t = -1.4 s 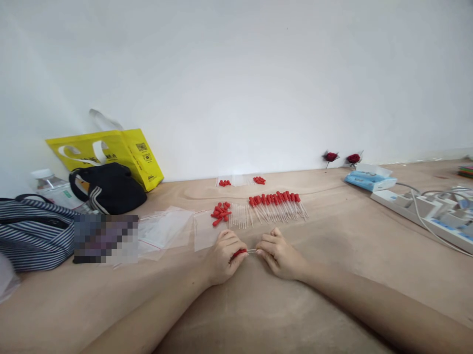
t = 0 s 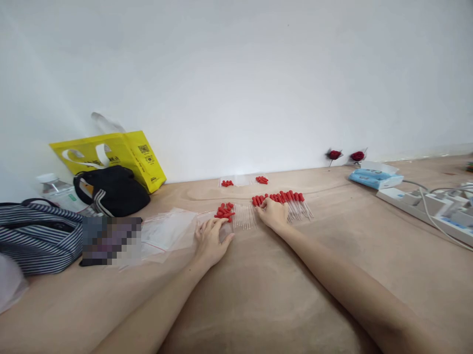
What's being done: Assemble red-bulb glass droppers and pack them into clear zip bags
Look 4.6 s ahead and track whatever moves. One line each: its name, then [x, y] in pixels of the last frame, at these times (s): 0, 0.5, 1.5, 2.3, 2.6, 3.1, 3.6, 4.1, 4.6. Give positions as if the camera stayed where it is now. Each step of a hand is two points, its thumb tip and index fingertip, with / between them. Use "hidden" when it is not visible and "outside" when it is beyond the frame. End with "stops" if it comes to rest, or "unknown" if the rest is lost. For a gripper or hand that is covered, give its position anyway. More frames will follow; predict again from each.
red rubber bulb: hidden [219, 215] [249, 247] [243, 239] [243, 238] [245, 249] [246, 251] [244, 242] [251, 202]
clear glass dropper tube: hidden hidden [266, 240] [261, 237] [260, 237] [258, 247] [258, 249] [258, 248] hidden
left hand: [230, 233]/[228, 222] [222, 218]/[222, 214] [247, 246]/[251, 245] [244, 242]/[250, 237] [247, 241]/[252, 238] [248, 250]/[252, 251] [253, 252]/[255, 255] [244, 245]/[246, 235] [231, 238]/[229, 222]
right hand: [258, 206]/[262, 209] [255, 214]/[259, 216] [272, 244]/[275, 241] [269, 239]/[261, 240] [265, 242]/[259, 243] [266, 248]/[258, 250] [263, 248]/[258, 253] [266, 252]/[264, 253] [256, 211]/[257, 211]

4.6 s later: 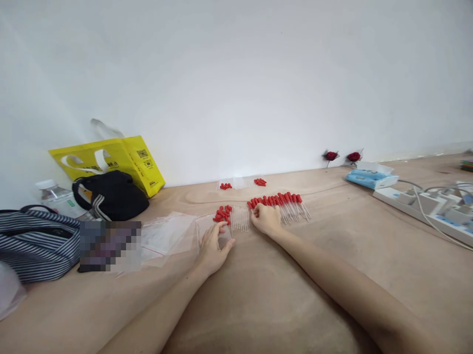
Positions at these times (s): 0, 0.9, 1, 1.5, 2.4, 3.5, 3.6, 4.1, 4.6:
red rubber bulb: hidden [218, 227] [218, 226] [242, 247] [245, 244] [246, 257] [247, 257] [244, 249] [248, 205]
clear glass dropper tube: hidden hidden hidden [259, 213] [260, 243] [260, 255] [260, 255] [256, 251] hidden
left hand: [231, 240]/[228, 225] [216, 231]/[214, 228] [218, 230]/[216, 229] [238, 250]/[237, 250] [247, 245]/[249, 246] [254, 258]/[254, 260] [255, 258]/[255, 261] [248, 248]/[251, 249] [227, 237]/[222, 221]
right hand: [255, 213]/[256, 214] [248, 216]/[252, 219] [248, 216]/[252, 218] [265, 220]/[264, 223] [271, 248]/[263, 247] [268, 254]/[264, 258] [268, 255]/[264, 259] [267, 257]/[262, 258] [252, 215]/[251, 214]

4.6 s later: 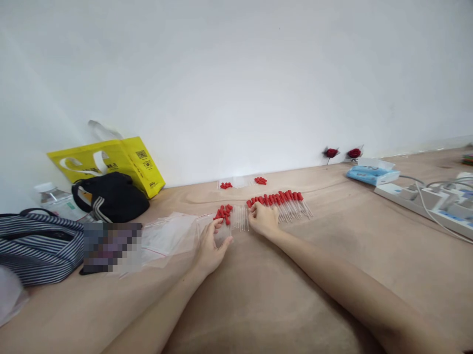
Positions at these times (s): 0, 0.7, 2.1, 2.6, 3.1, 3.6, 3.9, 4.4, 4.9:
clear glass dropper tube: hidden hidden [260, 242] [259, 244] [255, 247] [262, 253] stops
left hand: [228, 237]/[223, 221] [220, 229]/[221, 227] [247, 250]/[250, 251] [245, 246]/[248, 247] [246, 246]/[248, 249] [251, 257]/[255, 259] [251, 257]/[254, 261] [251, 256]/[255, 260] [249, 254]/[253, 256]
right hand: [253, 213]/[252, 213] [245, 218]/[250, 221] [274, 246]/[268, 247] [273, 249]/[265, 250] [270, 255]/[258, 253] [274, 252]/[267, 257] [269, 254]/[266, 260] [263, 251]/[265, 267] [266, 251]/[266, 258]

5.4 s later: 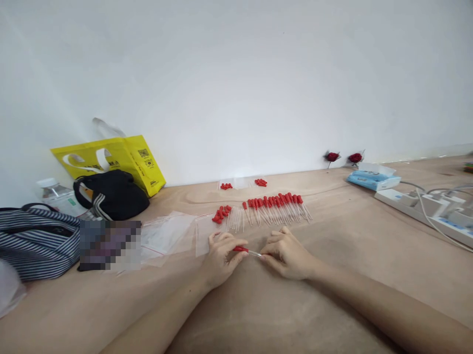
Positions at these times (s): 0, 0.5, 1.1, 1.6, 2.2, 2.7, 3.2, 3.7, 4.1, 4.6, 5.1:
red rubber bulb: [240, 250] [249, 204] [249, 203] [249, 203] hidden hidden hidden hidden hidden hidden hidden
red rubber bulb: hidden hidden hidden [218, 219] [227, 237] [223, 230] [219, 223] [247, 244] [248, 254] [245, 242] [242, 245]
clear glass dropper tube: hidden hidden [229, 227] [229, 223] [259, 240] [264, 236] [264, 237] [268, 233] [265, 235] [260, 242] [258, 246]
red rubber bulb: hidden hidden hidden hidden [228, 242] [229, 232] [225, 220] [227, 227] stops
left hand: [244, 252]/[247, 246] [225, 238]/[218, 219] [215, 231]/[213, 230] [216, 219]/[216, 219] [223, 237]/[224, 238] [233, 239]/[233, 231] [228, 224]/[227, 221] [240, 249]/[245, 250] [251, 258]/[251, 243] [247, 244]/[249, 245] [248, 246]/[252, 247]
right hand: [263, 258]/[263, 263] [253, 213]/[253, 212] [231, 223]/[238, 228] [231, 231]/[234, 231] [275, 242]/[279, 247] [272, 243]/[277, 240] [272, 237]/[276, 239] [277, 233]/[279, 237] [275, 237]/[269, 235] [271, 245]/[268, 247] [267, 252]/[266, 255]

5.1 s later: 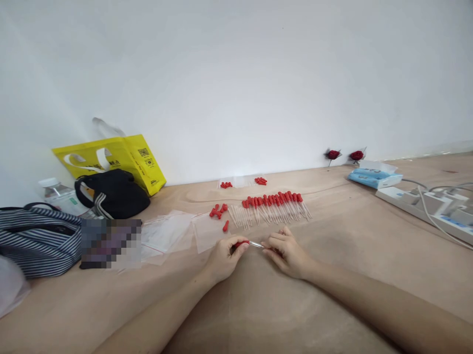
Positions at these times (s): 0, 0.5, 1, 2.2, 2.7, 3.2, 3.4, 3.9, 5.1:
red rubber bulb: [241, 244] [244, 249] [245, 254] [262, 201] hidden hidden hidden hidden hidden
red rubber bulb: [226, 226] [226, 226] [226, 226] [226, 226] [220, 223] [227, 229] [231, 232] [241, 244] [239, 244]
clear glass dropper tube: hidden hidden hidden hidden hidden hidden [247, 215] [265, 237] [255, 244]
left hand: [247, 245]/[251, 246] [250, 250]/[251, 254] [254, 255]/[254, 260] [228, 231]/[226, 225] [222, 227]/[220, 227] [226, 233]/[226, 233] [230, 236]/[230, 235] [244, 247]/[248, 241] [245, 245]/[249, 247]
right hand: [266, 250]/[265, 253] [268, 250]/[266, 255] [265, 252]/[261, 258] [266, 209]/[267, 207] [247, 219]/[249, 221] [242, 221]/[247, 220] [249, 217]/[254, 224] [275, 241]/[274, 237] [265, 248]/[261, 250]

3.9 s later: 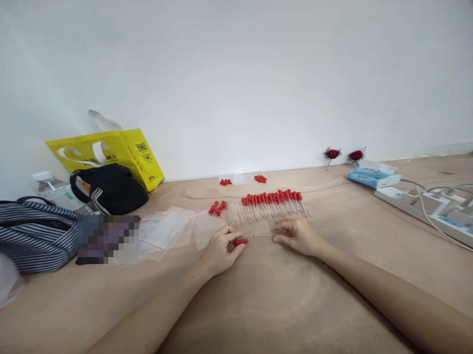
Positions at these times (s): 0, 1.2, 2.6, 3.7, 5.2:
red rubber bulb: [241, 242] [238, 242] [240, 215] [250, 201] hidden
clear glass dropper tube: [265, 235] [254, 242] [254, 225] hidden hidden
left hand: [243, 245]/[247, 239] [245, 243]/[248, 244] [234, 236]/[232, 218] [220, 234]/[218, 226] [248, 206]/[245, 212]
right hand: [274, 239]/[273, 235] [264, 245]/[260, 248] [263, 238]/[258, 240] [257, 210]/[256, 209] [255, 211]/[255, 208]

